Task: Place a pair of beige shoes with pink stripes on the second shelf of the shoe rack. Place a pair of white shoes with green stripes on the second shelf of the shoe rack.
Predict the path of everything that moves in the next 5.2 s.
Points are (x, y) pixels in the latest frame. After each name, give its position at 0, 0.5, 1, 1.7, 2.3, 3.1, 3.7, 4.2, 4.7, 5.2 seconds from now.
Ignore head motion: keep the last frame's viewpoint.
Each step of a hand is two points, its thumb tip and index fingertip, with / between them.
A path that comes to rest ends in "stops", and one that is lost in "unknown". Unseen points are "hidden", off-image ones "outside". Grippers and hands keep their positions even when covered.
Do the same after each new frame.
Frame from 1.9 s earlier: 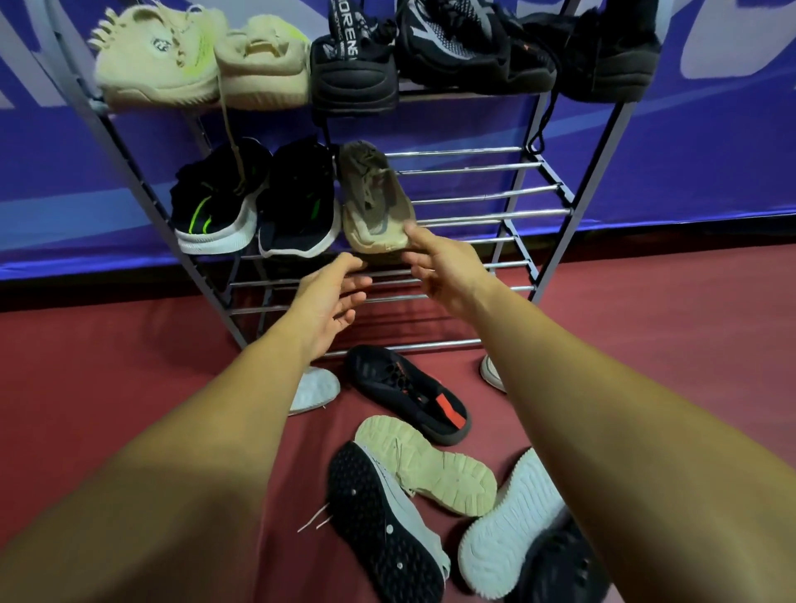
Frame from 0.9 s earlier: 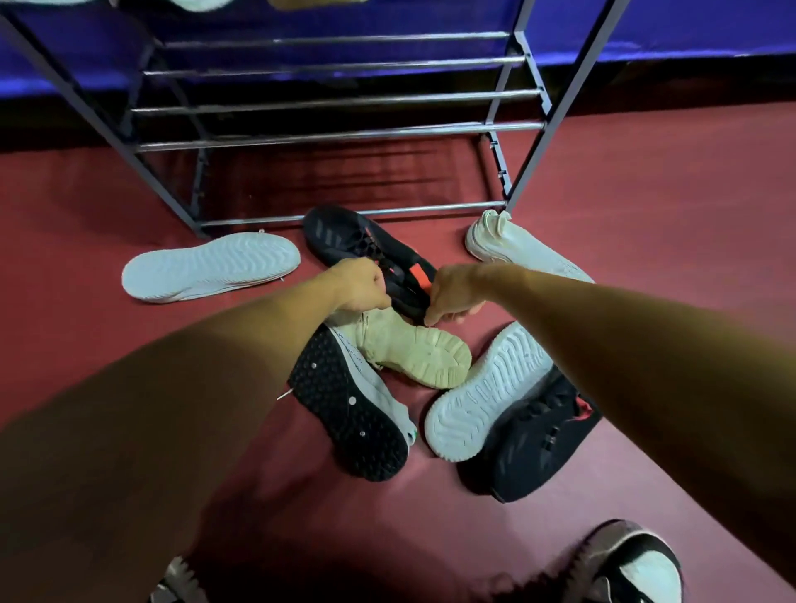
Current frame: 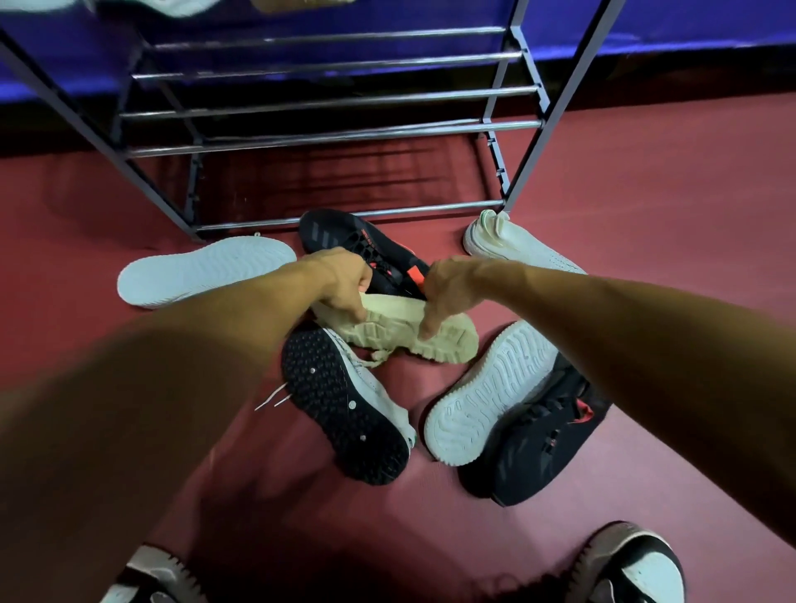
beige sneaker with lettered tongue: (398, 326) (406, 245) (383, 165) (481, 61) (510, 68) outside outside outside outside outside
left hand: (364, 321)/(356, 298) (379, 272)/(352, 238) (395, 157)/(380, 155) (369, 187)/(376, 167) (402, 71)/(388, 101) outside/(447, 50) outside outside outside/(313, 12) (385, 206)/(374, 211)
right hand: (419, 339)/(441, 316) (475, 233)/(467, 190) (472, 87)/(522, 50) outside/(561, 48) (595, 10)/(538, 66) outside outside outside outside/(443, 2) (429, 200)/(438, 223)

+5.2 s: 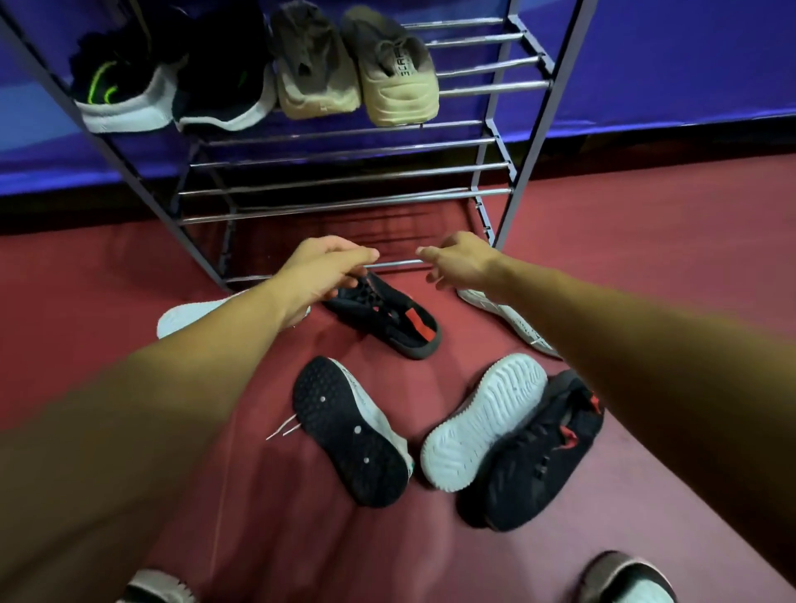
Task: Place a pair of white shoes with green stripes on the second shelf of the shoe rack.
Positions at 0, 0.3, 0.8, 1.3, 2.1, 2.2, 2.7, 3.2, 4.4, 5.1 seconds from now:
white sneaker with green stripe: (352, 430) (352, 430) (352, 430) (353, 430) (407, 360) (413, 342) (441, 241) (447, 179) (489, 76) (469, 38)
left hand: (378, 252)/(370, 257) (360, 336)/(345, 335) (332, 418)/(315, 420) (330, 428)/(315, 423) (408, 320)/(392, 333) (418, 300)/(399, 313) (447, 204)/(425, 223) (447, 132)/(450, 153) (489, 119)/(489, 136) (492, 67)/(482, 86)
right hand: (415, 248)/(425, 266) (378, 348)/(398, 356) (356, 411)/(378, 409) (345, 411)/(363, 402) (408, 322)/(432, 330) (414, 307)/(431, 310) (472, 185)/(457, 196) (460, 186)/(465, 216) (526, 64)/(525, 86) (513, 69)/(512, 116)

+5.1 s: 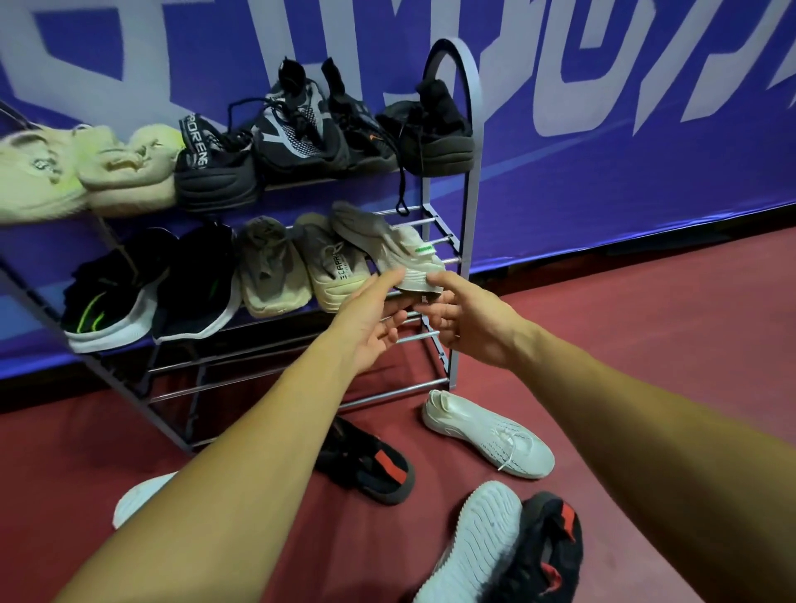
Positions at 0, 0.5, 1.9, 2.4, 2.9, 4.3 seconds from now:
white knit sneaker with black specks: (489, 434) (489, 434) (489, 434) (489, 434) (489, 431) (483, 374)
left hand: (408, 273)/(405, 279) (410, 281)/(407, 295) (450, 382)/(453, 387) (474, 416)/(474, 420) (472, 432)/(469, 434) (453, 352)/(445, 339)
right hand: (423, 275)/(431, 300) (415, 273)/(411, 292) (477, 383)/(487, 395) (480, 433)/(494, 427) (520, 436)/(523, 431) (528, 428)/(529, 426)

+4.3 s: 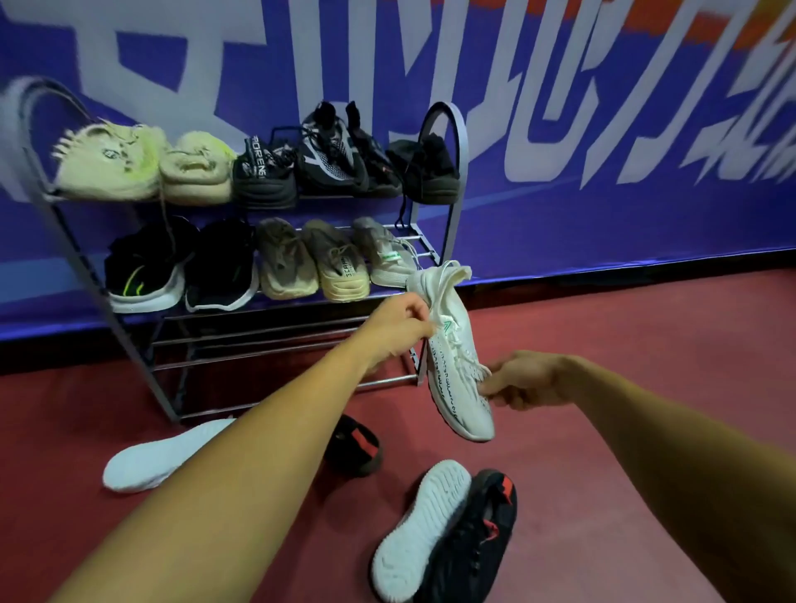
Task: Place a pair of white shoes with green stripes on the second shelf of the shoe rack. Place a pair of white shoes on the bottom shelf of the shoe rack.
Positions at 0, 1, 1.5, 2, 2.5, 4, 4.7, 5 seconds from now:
white knit sneaker with black specks: (453, 351) (431, 254) (423, 250) (418, 244) stops
white sneaker with wavy sole: (420, 531) (420, 531) (420, 531) (420, 531) (420, 531) (423, 525) (413, 518) (373, 446)
left hand: (432, 334)/(428, 322) (452, 276)/(445, 285) (447, 266)/(443, 275) (431, 277)/(431, 280) (406, 319)/(408, 330) (411, 541)/(392, 541) (416, 521)/(394, 518) (355, 456)/(341, 441)
right hand: (481, 396)/(482, 394) (463, 277)/(458, 280) (452, 280)/(447, 281) (438, 273)/(432, 282) (440, 317)/(436, 310) (434, 517)/(444, 510) (439, 478)/(447, 484) (424, 404)/(433, 414)

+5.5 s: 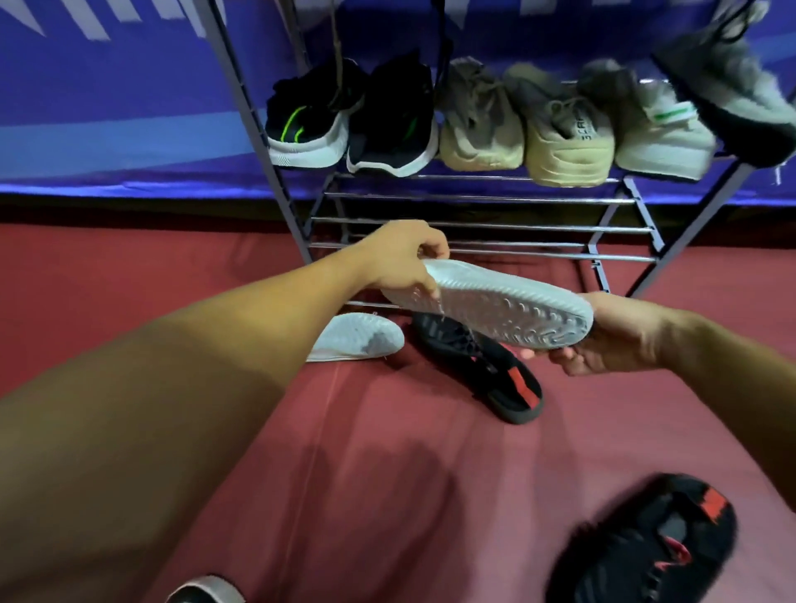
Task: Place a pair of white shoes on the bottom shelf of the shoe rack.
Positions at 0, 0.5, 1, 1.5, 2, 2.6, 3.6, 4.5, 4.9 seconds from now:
white sneaker with wavy sole: (490, 303) (418, 248) (377, 220) (346, 211) (336, 215) stops
white sneaker with wavy sole and black label: (348, 338) (348, 338) (348, 338) (348, 338) (348, 338) (348, 338) (326, 335) (366, 355) (397, 346)
left hand: (438, 294)/(439, 263) (363, 240)/(359, 203) (365, 237)/(362, 253) (337, 235)/(331, 238) (326, 243)/(320, 252) (335, 271)/(331, 286) (299, 339)/(287, 340) (331, 385)/(338, 350) (376, 365)/(365, 361)
right hand: (545, 324)/(522, 332) (452, 271)/(432, 262) (394, 246)/(396, 242) (358, 232)/(366, 232) (350, 242)/(359, 239) (365, 278)/(375, 273) (354, 359)/(373, 318) (378, 361)/(402, 347) (425, 293)/(453, 321)

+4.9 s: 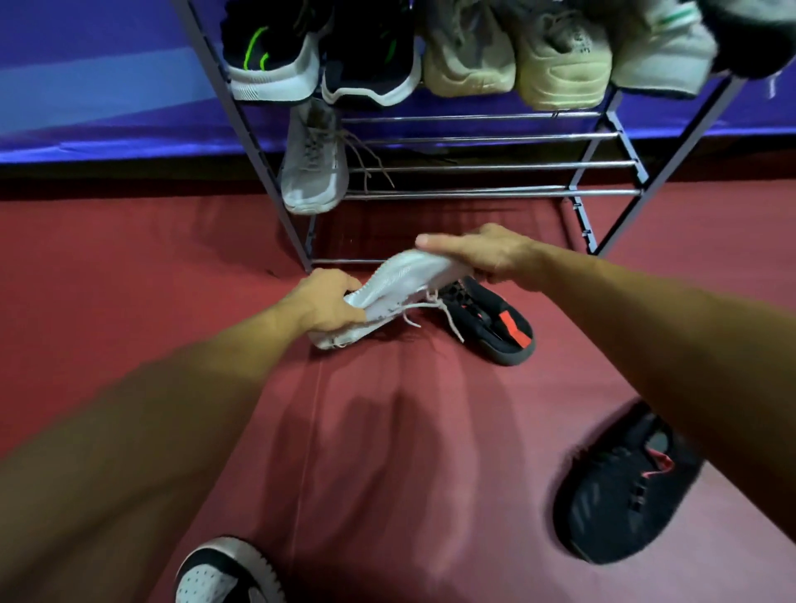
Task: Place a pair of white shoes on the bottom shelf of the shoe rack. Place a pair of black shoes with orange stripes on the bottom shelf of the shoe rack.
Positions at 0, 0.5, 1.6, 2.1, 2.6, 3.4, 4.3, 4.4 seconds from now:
white sneaker with wavy sole and black label: (391, 296) (380, 216) (376, 168) (374, 165) stops
black sneaker with orange stripe: (483, 320) (483, 320) (483, 320) (483, 320) (483, 320) (470, 300) (486, 313) (483, 309)
left hand: (371, 317)/(358, 315) (379, 247)/(381, 243) (368, 196)/(368, 204) (372, 187)/(373, 203) (392, 218)/(392, 248) (453, 299)/(446, 315) (458, 337)/(457, 335) (455, 336)/(452, 338)
right hand: (418, 236)/(447, 266) (417, 266)/(416, 269) (381, 179)/(388, 185) (386, 178)/(394, 172) (457, 247)/(454, 247) (492, 298)/(498, 299) (516, 328)/(523, 328) (519, 327)/(520, 322)

